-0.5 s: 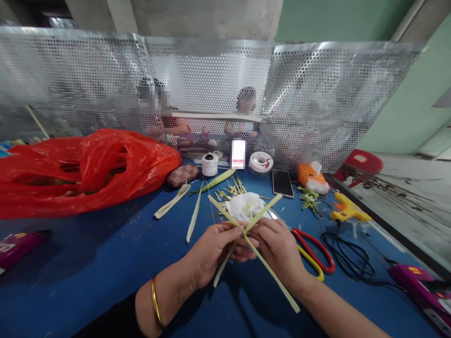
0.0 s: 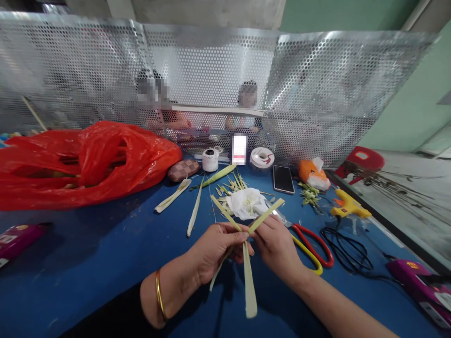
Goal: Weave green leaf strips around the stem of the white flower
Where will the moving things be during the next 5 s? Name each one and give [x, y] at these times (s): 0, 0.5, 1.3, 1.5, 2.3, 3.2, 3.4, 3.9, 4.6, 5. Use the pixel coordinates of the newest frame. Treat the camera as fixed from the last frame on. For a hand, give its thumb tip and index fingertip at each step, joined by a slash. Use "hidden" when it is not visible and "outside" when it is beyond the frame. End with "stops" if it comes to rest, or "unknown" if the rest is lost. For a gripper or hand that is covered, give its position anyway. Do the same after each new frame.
woven pale green leaf strips: [245, 235] [245, 237] [249, 242] [249, 244] [256, 255] [242, 228] [241, 229] [237, 224] [250, 244] [242, 227]
left hand: [251, 235]/[251, 235] [250, 232]/[253, 238] [255, 242]/[258, 248] [254, 242]/[258, 248] [262, 247]/[266, 260] [248, 225]/[247, 227] [248, 229]/[246, 230] [239, 212]/[245, 221] [260, 244]/[257, 251] [242, 215]/[251, 227]
right hand: [252, 228]/[250, 238] [254, 226]/[248, 227] [254, 225]/[252, 231] [255, 228]/[248, 223] [248, 224]/[247, 233] [253, 242]/[243, 244] [249, 253]/[237, 255] [254, 249]/[238, 239] [256, 219]/[253, 230] [256, 217]/[251, 216]

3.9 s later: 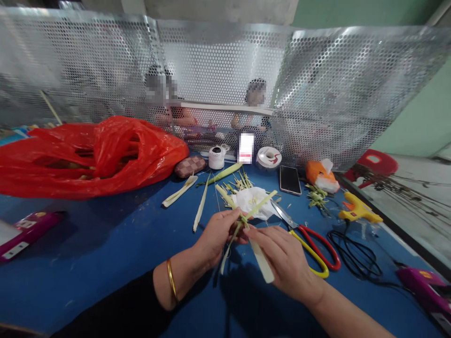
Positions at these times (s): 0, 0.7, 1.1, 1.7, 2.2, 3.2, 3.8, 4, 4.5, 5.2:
woven pale green leaf strips: [244, 221] [256, 241] [248, 224] [247, 221] [247, 221] [262, 234] [260, 247] [257, 245] [239, 225] [246, 230]
left hand: [245, 210]/[251, 219] [266, 242]/[263, 248] [248, 213]/[257, 225] [249, 211]/[255, 221] [249, 214]/[252, 222] [259, 243]/[271, 237] [274, 259]/[271, 262] [270, 249]/[265, 262] [249, 220]/[251, 221] [254, 226]/[258, 223]
right hand: [261, 246]/[245, 236] [263, 217]/[259, 227] [263, 215]/[257, 214] [258, 221]/[257, 219] [265, 216]/[261, 220] [263, 221]/[267, 232] [256, 234]/[261, 242] [260, 235]/[262, 244] [248, 253]/[240, 251] [240, 260]/[232, 260]

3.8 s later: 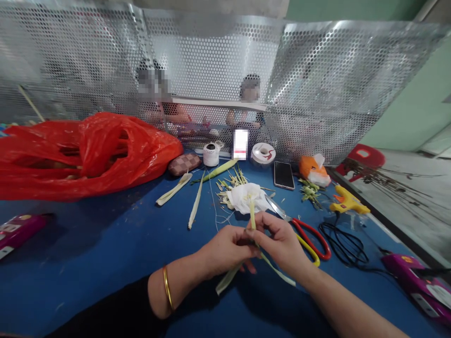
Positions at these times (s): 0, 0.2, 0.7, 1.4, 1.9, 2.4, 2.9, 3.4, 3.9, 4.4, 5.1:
woven pale green leaf strips: [254, 241] [251, 240] [233, 221] [240, 226] [241, 225] [244, 231] [237, 224] [248, 237] [246, 228] [246, 226] [246, 232]
left hand: [267, 253]/[265, 255] [263, 243]/[259, 255] [243, 216]/[245, 216] [248, 221]/[252, 219] [244, 221]/[252, 218] [248, 223]/[255, 223] [243, 219]/[248, 219] [258, 237]/[259, 242] [252, 231]/[254, 234] [251, 233]/[252, 234] [249, 230]/[254, 234]
right hand: [249, 229]/[254, 236] [253, 230]/[255, 238] [242, 247]/[235, 246] [234, 255]/[226, 255] [255, 215]/[256, 224] [250, 218]/[250, 221] [254, 230]/[243, 231] [256, 221]/[253, 231] [254, 222]/[254, 220] [255, 229]/[255, 233] [261, 227]/[267, 233]

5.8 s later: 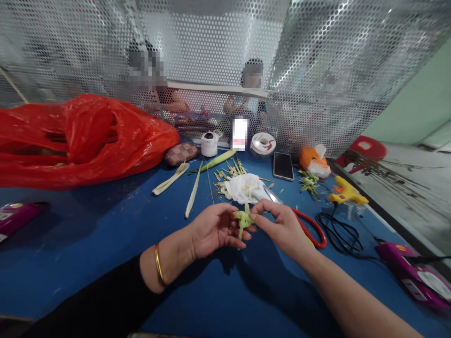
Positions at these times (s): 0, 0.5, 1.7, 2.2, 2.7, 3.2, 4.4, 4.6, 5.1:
woven pale green leaf strips: [245, 220] [242, 217] [241, 220] [241, 217] [240, 222] [246, 228] [232, 208] [238, 217] [258, 262]
left hand: [237, 213]/[250, 221] [247, 201]/[246, 215] [248, 206]/[248, 220] [243, 204]/[247, 218] [247, 205]/[250, 222] [253, 215]/[259, 232] [244, 209]/[236, 216] [252, 220]/[249, 227] [268, 242]/[276, 275]
right hand: [252, 214]/[254, 221] [249, 212]/[254, 217] [247, 214]/[251, 218] [248, 213]/[252, 218] [247, 214]/[253, 218] [248, 208]/[250, 218] [255, 209]/[260, 223] [263, 199]/[263, 210] [241, 227]/[244, 232]

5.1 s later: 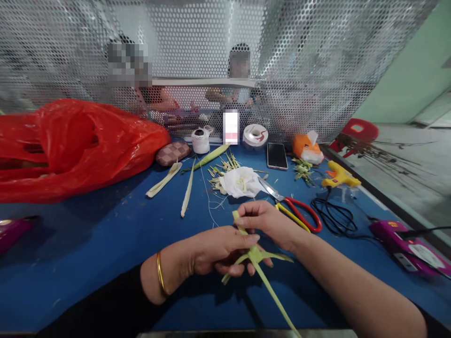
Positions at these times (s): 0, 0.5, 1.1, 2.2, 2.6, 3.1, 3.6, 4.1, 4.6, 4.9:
woven pale green leaf strips: [254, 253] [255, 259] [226, 196] [230, 197] [229, 198] [230, 197] [237, 218] [243, 228] [241, 215] [248, 234]
left hand: [262, 233]/[273, 264] [272, 247]/[285, 286] [233, 191]/[239, 194] [238, 198]/[240, 190] [235, 198]/[237, 191] [234, 192]/[240, 199] [250, 211]/[249, 220] [255, 223]/[244, 232] [247, 207]/[248, 217] [257, 219]/[251, 237]
right hand: [235, 221]/[239, 226] [236, 212]/[245, 217] [235, 210]/[238, 214] [228, 234]/[239, 243] [226, 241]/[236, 251] [240, 208]/[237, 207] [243, 203]/[245, 211] [246, 202]/[248, 210] [256, 192]/[252, 182] [238, 209]/[238, 213]

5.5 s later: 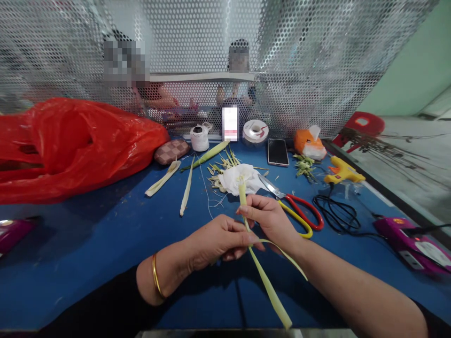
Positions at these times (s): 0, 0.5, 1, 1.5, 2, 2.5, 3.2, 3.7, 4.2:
woven pale green leaf strips: [249, 242] [229, 199] [222, 196] [232, 205] [226, 198] [235, 212] [230, 200] stops
left hand: [261, 237]/[263, 252] [230, 189]/[239, 200] [232, 194]/[232, 198] [238, 202]/[238, 204] [224, 184]/[234, 195] [243, 204]/[242, 216] [238, 197]/[243, 200] [241, 203]/[245, 196] [240, 202]/[241, 193]
right hand: [238, 208]/[245, 217] [251, 187]/[252, 188] [239, 209]/[233, 196] [239, 222]/[234, 235] [242, 209]/[238, 208] [242, 197]/[240, 203] [244, 194]/[241, 199] [230, 214]/[226, 222] [232, 215]/[232, 228]

